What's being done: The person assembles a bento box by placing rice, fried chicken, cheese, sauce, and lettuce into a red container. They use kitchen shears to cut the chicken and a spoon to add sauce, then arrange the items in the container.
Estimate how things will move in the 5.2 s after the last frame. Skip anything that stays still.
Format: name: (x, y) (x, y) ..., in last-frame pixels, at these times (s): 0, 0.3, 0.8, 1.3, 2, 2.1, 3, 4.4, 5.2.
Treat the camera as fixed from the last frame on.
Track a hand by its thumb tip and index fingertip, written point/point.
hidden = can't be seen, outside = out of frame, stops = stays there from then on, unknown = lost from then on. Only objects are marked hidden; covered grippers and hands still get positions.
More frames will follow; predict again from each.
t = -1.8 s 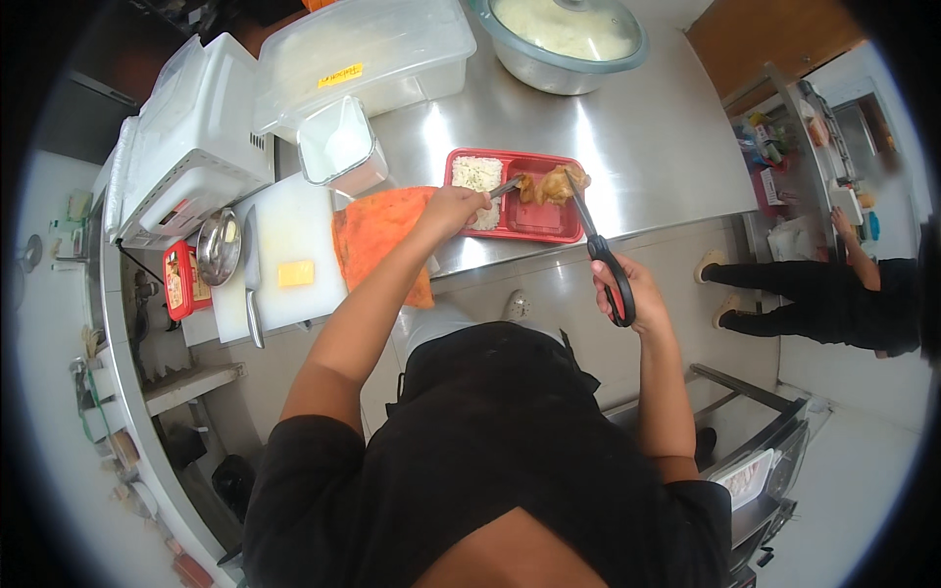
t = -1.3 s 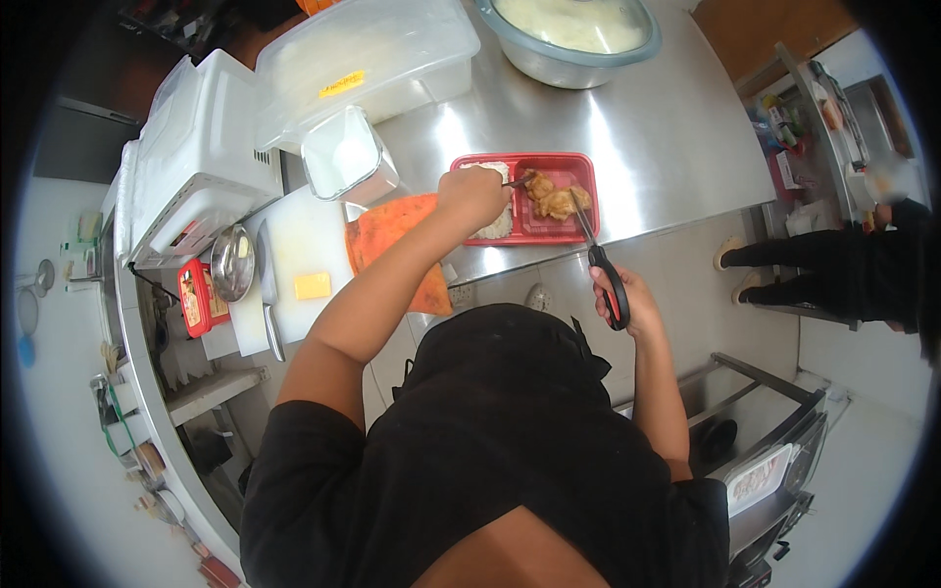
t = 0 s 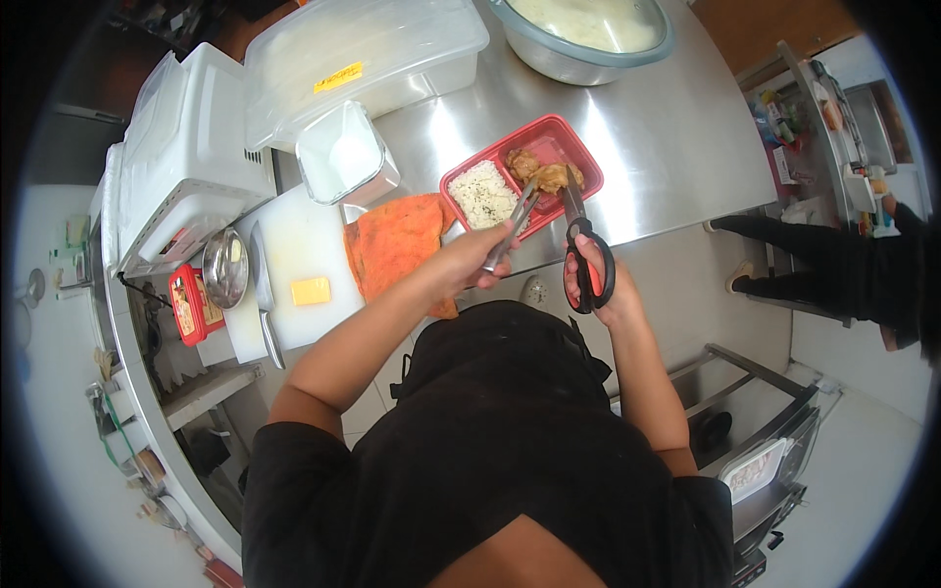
black and red kitchen shears: (578, 225) (575, 230) (578, 228) (572, 226) (572, 222) (570, 224) (571, 225) (566, 238) (565, 245)
small metal tongs: (516, 219) (529, 209) (530, 200) (527, 192) (514, 184) (512, 181) (517, 178) (516, 186) (521, 188)
left hand: (509, 219)/(518, 250) (526, 209)/(541, 236) (525, 200)/(534, 228) (528, 204)/(526, 222) (514, 198)/(499, 208) (511, 196)/(496, 206) (508, 189)/(491, 201) (507, 198)/(489, 199) (513, 198)/(495, 209)
right hand: (581, 235)/(567, 247) (576, 240)/(562, 250) (579, 239)/(566, 248) (573, 234)/(562, 250) (568, 230)/(565, 256) (566, 231)/(565, 257) (567, 231)/(564, 258) (569, 245)/(559, 274) (574, 251)/(558, 284)

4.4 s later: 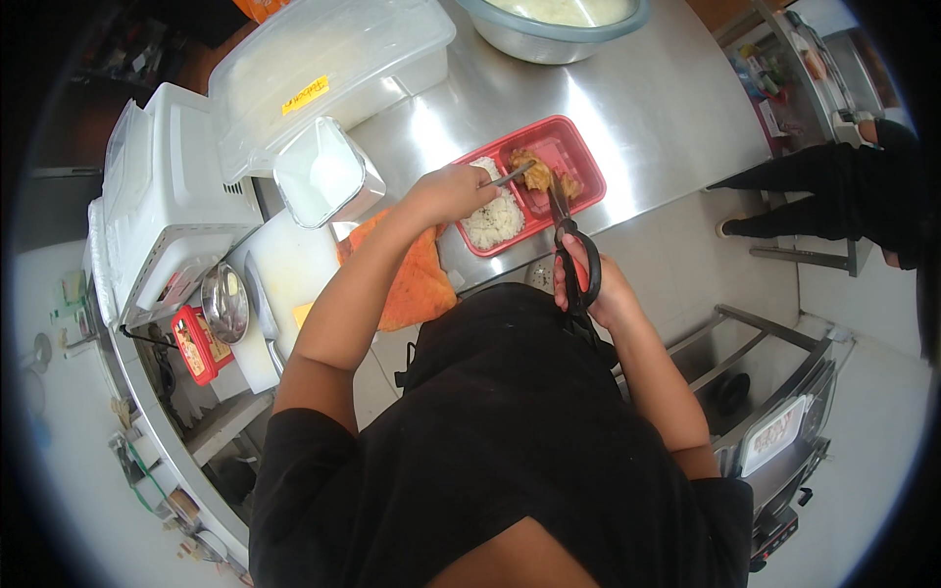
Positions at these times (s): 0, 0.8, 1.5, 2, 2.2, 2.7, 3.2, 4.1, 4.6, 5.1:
small metal tongs: (506, 178) (511, 179) (516, 190) (512, 187) (512, 188) (519, 191) (519, 195) (521, 195) (521, 196) (530, 201)
left hand: (497, 192)/(480, 195) (504, 191)/(487, 205) (507, 205)/(489, 207) (502, 200)/(484, 203) (503, 202)/(486, 206) (512, 203)/(495, 211) (512, 210)/(495, 217) (512, 208)/(493, 214) (515, 209)/(496, 215) (525, 216)/(510, 231)

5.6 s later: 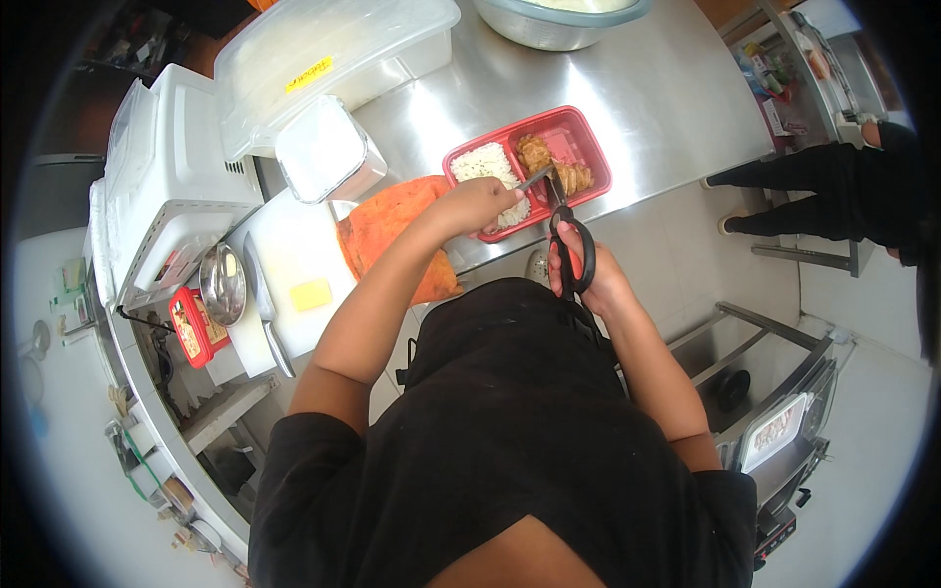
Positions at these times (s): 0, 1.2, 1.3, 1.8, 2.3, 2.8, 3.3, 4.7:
left hand: (521, 193)/(500, 216) (512, 193)/(495, 192) (512, 195)/(495, 193) (509, 207)/(483, 194) (498, 199)/(498, 195) (497, 156)/(493, 159) (490, 171)/(487, 175) (504, 170)/(501, 172)
right hand: (563, 221)/(555, 248) (559, 222)/(553, 251) (567, 228)/(555, 259) (572, 223)/(560, 251) (571, 223)/(560, 243) (561, 218)/(560, 245) (574, 233)/(575, 259) (567, 232)/(546, 256)

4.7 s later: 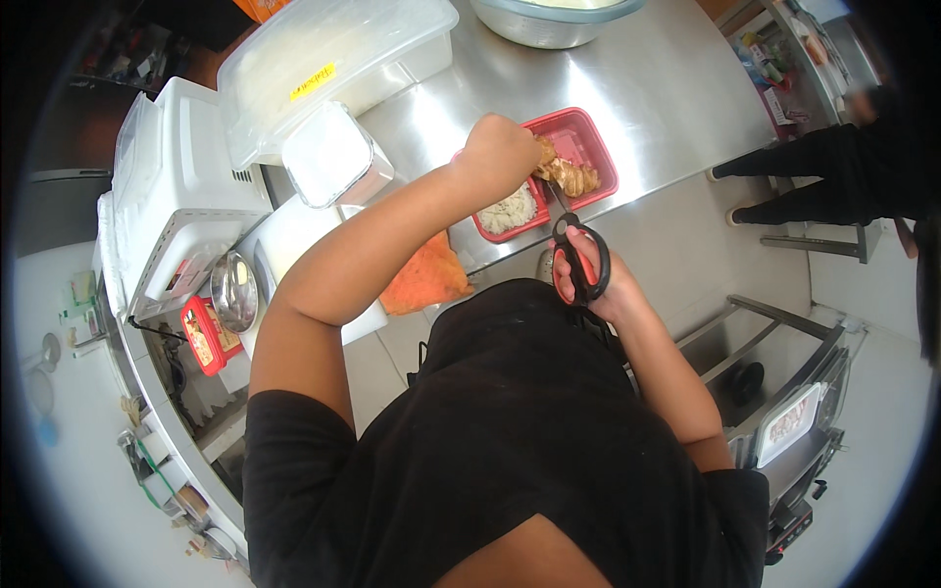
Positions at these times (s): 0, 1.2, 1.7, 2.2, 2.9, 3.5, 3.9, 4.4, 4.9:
black and red kitchen shears: (566, 222) (568, 214) (568, 213) (574, 214) (554, 191) (554, 191) (557, 198) stops
small metal tongs: hidden (520, 130) (524, 138) (518, 141) (521, 161) stops
left hand: (508, 162)/(505, 164) (507, 141)/(486, 130) (512, 141)/(484, 146) (508, 142)/(486, 162) (511, 167)/(492, 189) (510, 171)/(491, 192) (508, 167)/(487, 184) (520, 169)/(493, 189) (512, 167)/(489, 181)
right hand: (574, 221)/(553, 246) (572, 219)/(564, 246) (574, 218)/(560, 239) (586, 214)/(561, 240) (551, 191)/(543, 226) (550, 193)/(541, 224) (550, 202)/(544, 227) (558, 206)/(549, 238) (561, 210)/(554, 238)

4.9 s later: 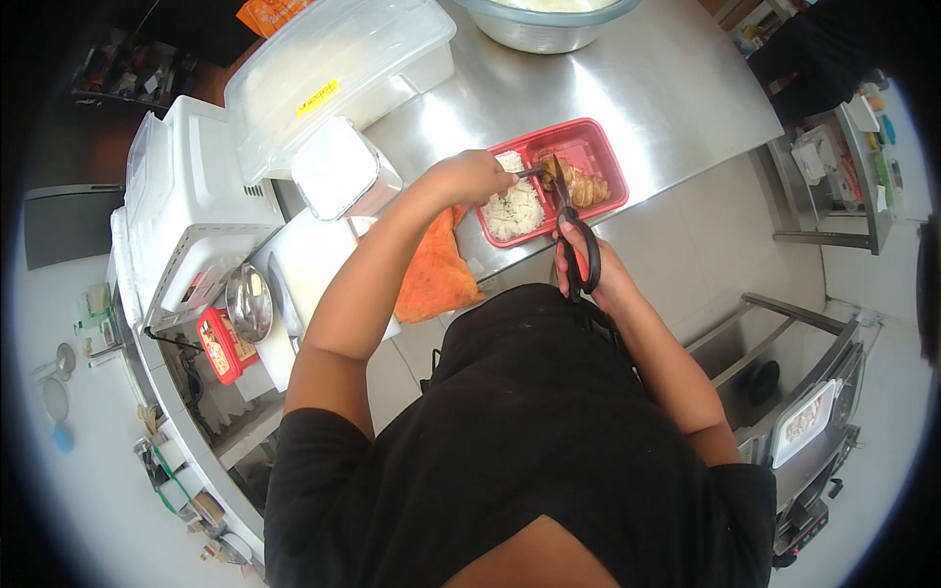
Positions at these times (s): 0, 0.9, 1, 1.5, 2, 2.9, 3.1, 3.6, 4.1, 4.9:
black and red kitchen shears: (568, 216) (574, 220) (574, 219) (559, 214) (600, 231) (605, 231) (608, 231) (394, 220) (427, 196) (580, 159)
small metal tongs: (525, 173) (519, 165) (516, 158) (511, 148) (495, 139) (493, 135) (465, 198) (376, 257) (427, 248) (559, 207)
yellow cheese slice: hidden hidden hidden hidden hidden (331, 314) (331, 314) (331, 314) (331, 314) (352, 302)
left hand: (518, 180)/(497, 195) (510, 176)/(482, 177) (508, 170)/(477, 172) (501, 161)/(474, 160) (489, 160)/(467, 155) (483, 164)/(474, 150) (451, 227)/(447, 208) (386, 282)/(379, 265) (343, 290)/(318, 286) (339, 306)/(328, 307)
right hand: (567, 221)/(562, 250) (575, 227)/(575, 255) (573, 228)/(576, 256) (546, 222)/(561, 237) (592, 247)/(599, 259) (604, 254)/(614, 251) (610, 267)/(608, 240) (395, 258)/(392, 215) (425, 237)/(422, 204) (567, 193)/(565, 161)

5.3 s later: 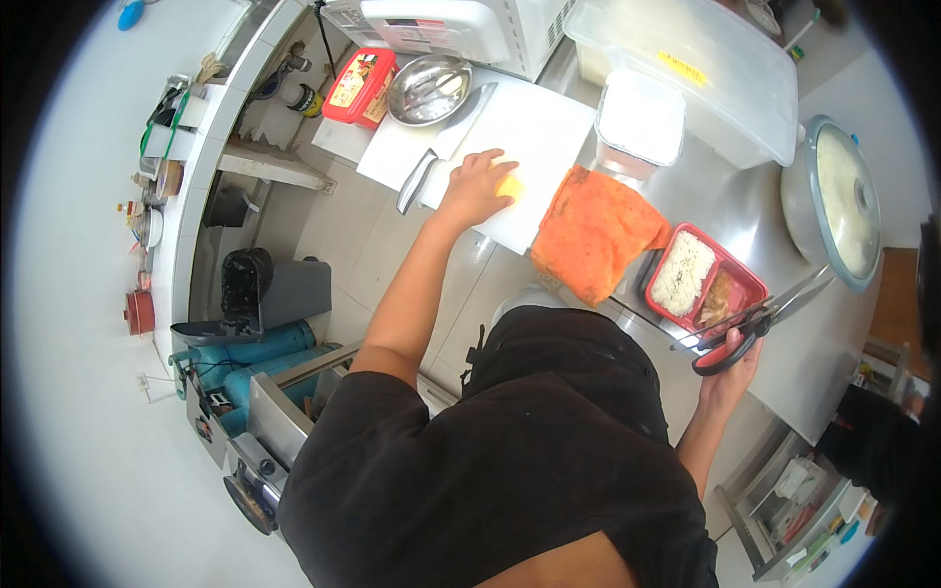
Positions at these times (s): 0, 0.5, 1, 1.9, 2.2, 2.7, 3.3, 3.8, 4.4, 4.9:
black and red kitchen shears: (756, 323) (758, 326) (790, 381) (743, 462) (739, 469) (746, 458) (741, 323) (623, 226) (395, 202) (338, 466)
small metal tongs: (715, 328) (716, 333) (759, 370) (725, 442) (722, 448) (726, 437) (715, 320) (546, 207) (315, 217) (435, 574)
yellow cheese slice: (506, 187) (508, 191) (510, 199) (718, 299) (711, 297) (711, 298) (720, 289) (720, 289) hidden hidden
left hand: (509, 202)/(513, 166) (503, 202)/(512, 184) (506, 198)/(508, 190) (720, 300)/(724, 301) (715, 298)/(720, 303) (718, 295)/(723, 298) (687, 350)/(691, 331) (539, 243)/(546, 236) (323, 242)/(330, 227) (450, 566)/(452, 574)
right hand: (731, 329)/(745, 313) (734, 333)/(748, 315) (769, 377)/(787, 366) (731, 452)/(745, 450) (727, 458)/(740, 456) (731, 449)/(746, 445) (719, 330)/(734, 313) (606, 251)/(625, 226) (398, 219)/(403, 208) (339, 458)/(338, 459)

